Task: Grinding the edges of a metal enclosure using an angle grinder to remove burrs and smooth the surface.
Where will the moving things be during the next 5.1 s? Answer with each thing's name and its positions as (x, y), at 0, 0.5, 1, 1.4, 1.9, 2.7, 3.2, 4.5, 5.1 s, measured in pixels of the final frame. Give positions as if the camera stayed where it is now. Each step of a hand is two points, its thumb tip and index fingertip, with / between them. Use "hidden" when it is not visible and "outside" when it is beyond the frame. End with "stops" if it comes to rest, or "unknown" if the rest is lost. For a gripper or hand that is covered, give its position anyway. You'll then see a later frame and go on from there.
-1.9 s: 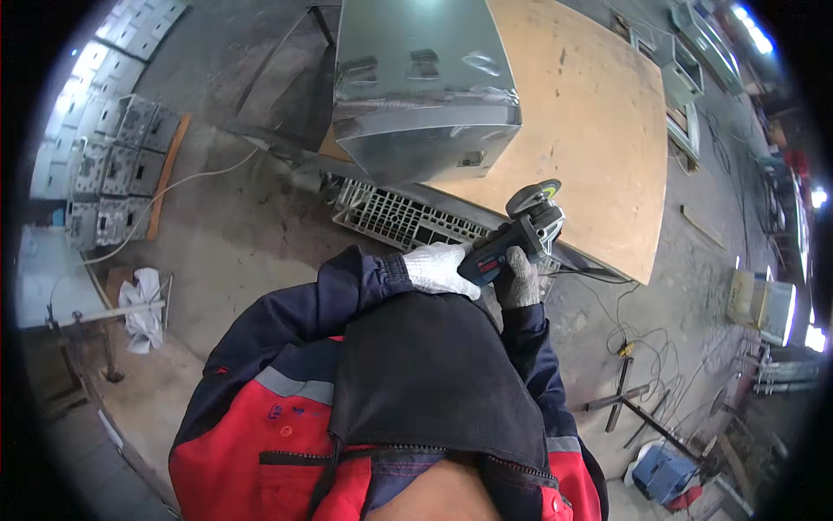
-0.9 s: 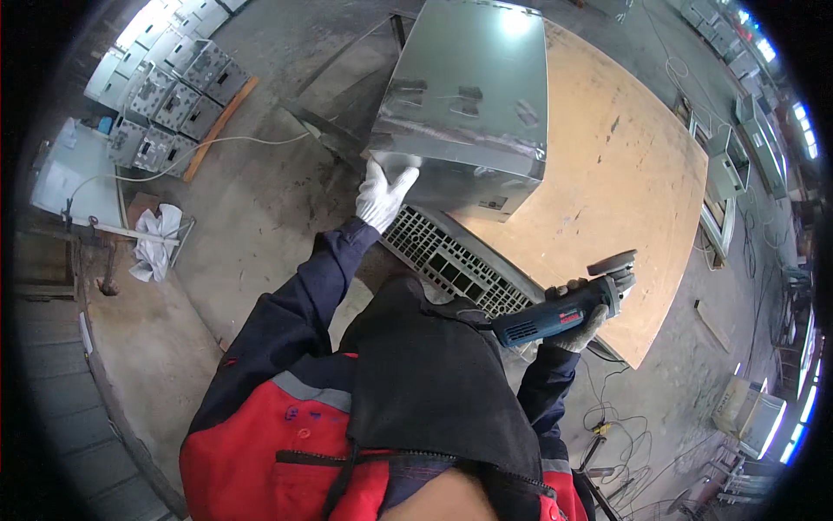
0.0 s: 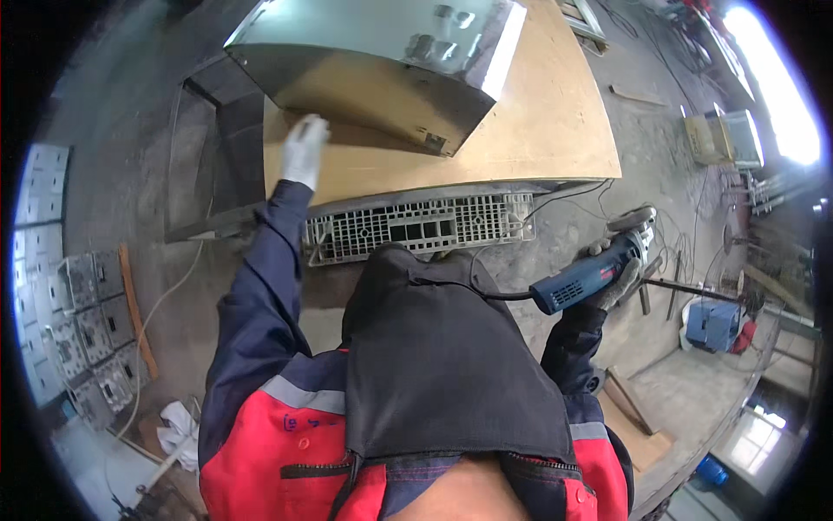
angle grinder: (599, 268) (594, 308) (587, 313) (587, 305) (583, 287) (593, 288) (595, 291) (631, 195) (574, 128)
large sheet-metal enclosure: (384, 59) (386, 46) (381, 46) (377, 57) (385, 79) (348, 62) (368, 80) (369, 114) (363, 94)
left hand: (319, 120)/(323, 119) (224, 36)/(228, 52) (233, 36)/(241, 42) (217, 73)/(211, 70) (265, 102)/(248, 114) (491, 140)/(482, 137) (486, 172)/(476, 168) (381, 194)/(378, 197) (379, 182)/(370, 177)
right hand: (639, 264)/(615, 236) (632, 314)/(612, 287) (625, 318)/(607, 293) (622, 303)/(605, 280) (617, 281)/(596, 262) (628, 285)/(609, 264) (633, 289)/(614, 265) (670, 190)/(633, 152) (614, 113)/(542, 94)

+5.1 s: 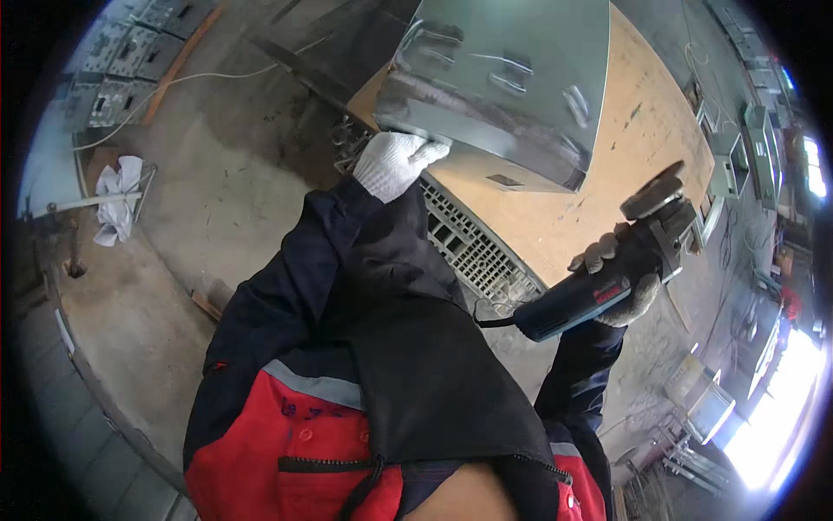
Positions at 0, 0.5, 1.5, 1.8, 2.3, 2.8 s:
angle grinder: (617, 270) (638, 199) (480, 94) (446, 72) (443, 66) (416, 59)
large sheet-metal enclosure: (501, 89) outside stops
left hand: (443, 157)/(440, 147) (520, 244)/(524, 236) (576, 127)/(578, 100) (533, 88)/(540, 67) (533, 81)/(531, 62) (506, 61)/(504, 45)
right hand: (655, 290)/(620, 224) (670, 199)/(622, 175) (526, 202)/(519, 173) (503, 181)/(494, 157) (507, 177)/(496, 153) (484, 153)/(481, 138)

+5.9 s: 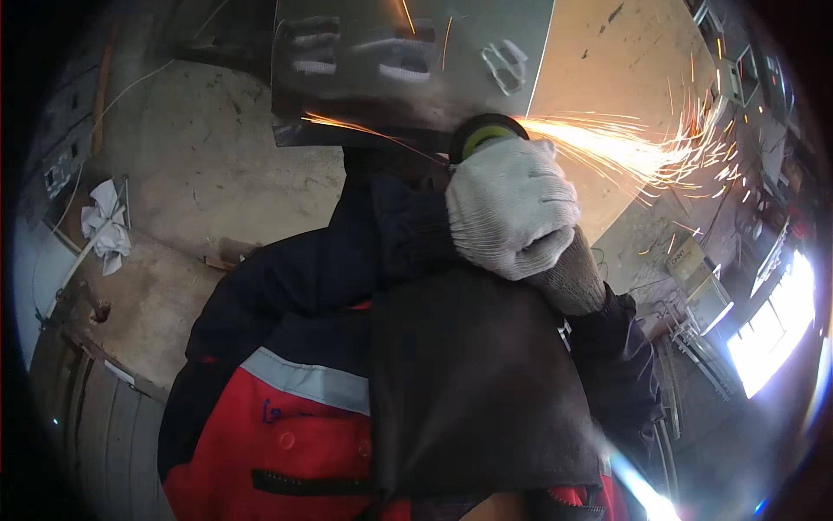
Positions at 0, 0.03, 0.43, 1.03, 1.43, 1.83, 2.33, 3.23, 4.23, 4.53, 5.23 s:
angle grinder: (491, 134) (495, 138) (493, 141) (454, 121) (460, 118) (443, 117) (399, 108) (372, 106) (501, 187) (501, 185) (472, 130)
left hand: (555, 226)/(572, 212) (557, 229)/(573, 213) (557, 253)/(572, 233) (529, 216)/(542, 209) (541, 210)/(550, 204) (522, 205)/(530, 198) (477, 191)/(489, 179) (450, 184)/(453, 169) (543, 290)/(547, 260) (541, 272)/(547, 248) (528, 238)/(543, 225)
right hand: (504, 257)/(508, 215) (507, 256)/(512, 217) (501, 263)/(510, 226) (478, 259)/(488, 220) (490, 248)/(497, 212) (481, 244)/(490, 212) (447, 239)/(462, 204) (430, 236)/(443, 200) (490, 298)/(503, 263) (491, 296)/(501, 263) (471, 262)/(486, 220)

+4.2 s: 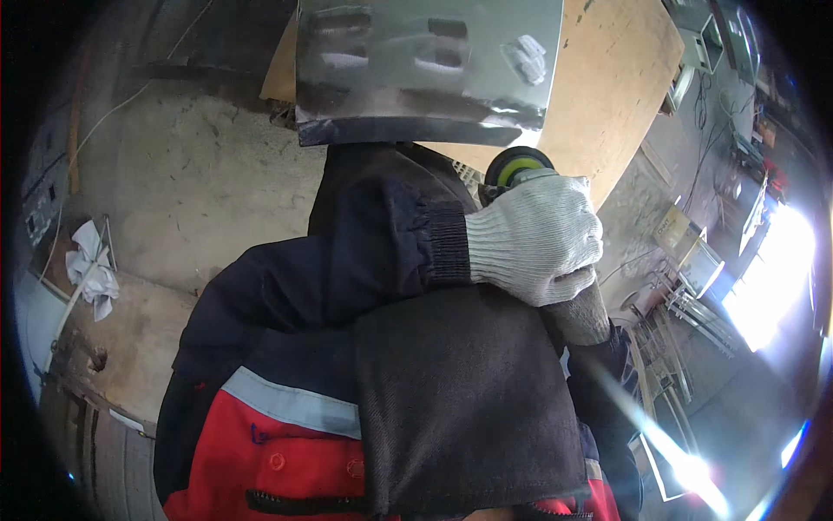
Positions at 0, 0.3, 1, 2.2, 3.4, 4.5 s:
angle grinder: (519, 172) (517, 171) (496, 117) (438, 109) (363, 97) (413, 111)
left hand: (575, 263)/(573, 234) (568, 248)/(569, 225) (567, 212)/(580, 198) (540, 188)/(547, 173) (469, 147)/(467, 129) (505, 172)/(493, 161)
right hand: (522, 281)/(528, 245) (521, 279)/(524, 246) (508, 245)/(512, 204) (500, 229)/(496, 194) (453, 218)/(452, 181) (495, 218)/(496, 184)

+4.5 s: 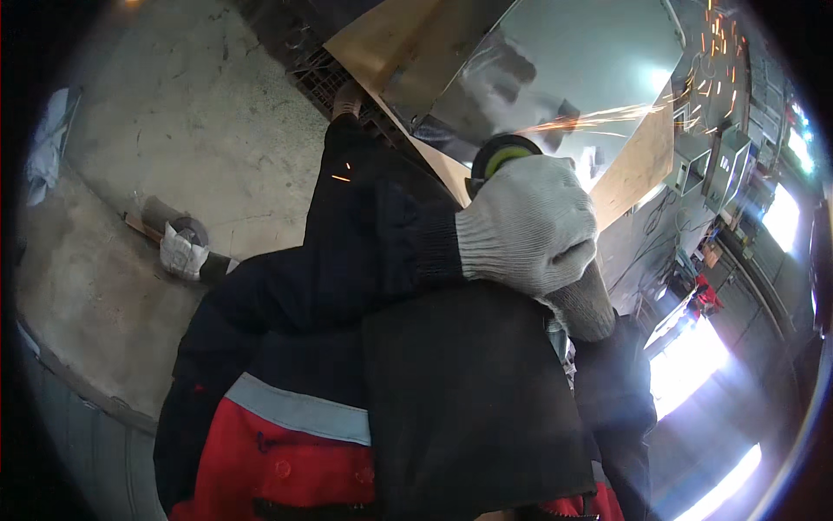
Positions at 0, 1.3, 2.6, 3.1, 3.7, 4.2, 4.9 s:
angle grinder: (505, 156) (486, 118) (524, 171) (462, 103) (513, 157) (539, 185) (579, 221)
left hand: (576, 241)/(573, 231) (557, 205)/(570, 201) (570, 272)/(581, 260) (509, 199)/(538, 187) (555, 235)/(575, 233) (570, 262)/(589, 259) (601, 298)/(603, 290)
right hand: (517, 262)/(522, 236) (496, 249)/(501, 218) (519, 265)/(520, 238) (454, 242)/(454, 197) (512, 267)/(507, 236) (520, 278)/(525, 247) (541, 291)/(548, 271)

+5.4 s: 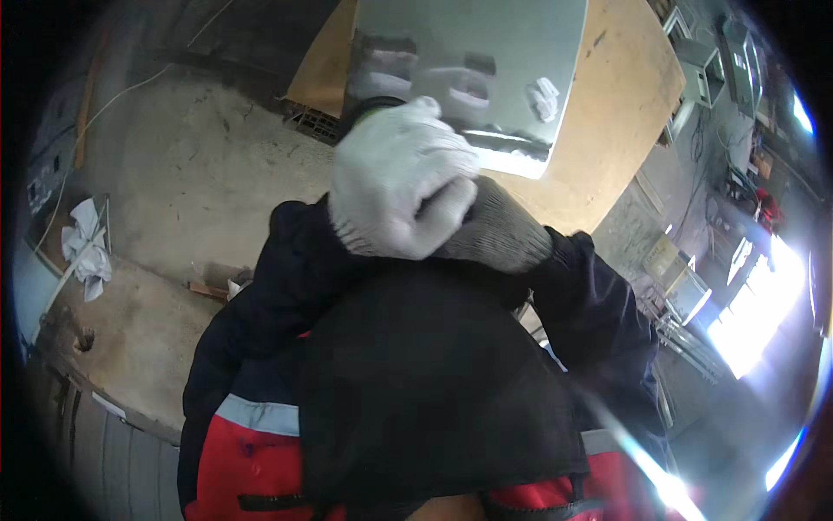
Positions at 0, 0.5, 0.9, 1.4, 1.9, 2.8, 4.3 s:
angle grinder: (372, 111) (426, 122) (489, 139) (486, 146) (544, 157) (447, 111) (466, 123)
left hand: (456, 178)/(476, 164) (509, 173)/(518, 167) (553, 200)/(571, 191) (550, 209)/(565, 201) (596, 238)/(607, 224) (512, 172)/(534, 163) (549, 204)/(561, 189)
right hand: (431, 237)/(421, 195) (479, 240)/(464, 200) (528, 254)/(515, 214) (514, 257)/(507, 220) (546, 254)/(549, 218) (487, 232)/(480, 194) (509, 223)/(501, 186)

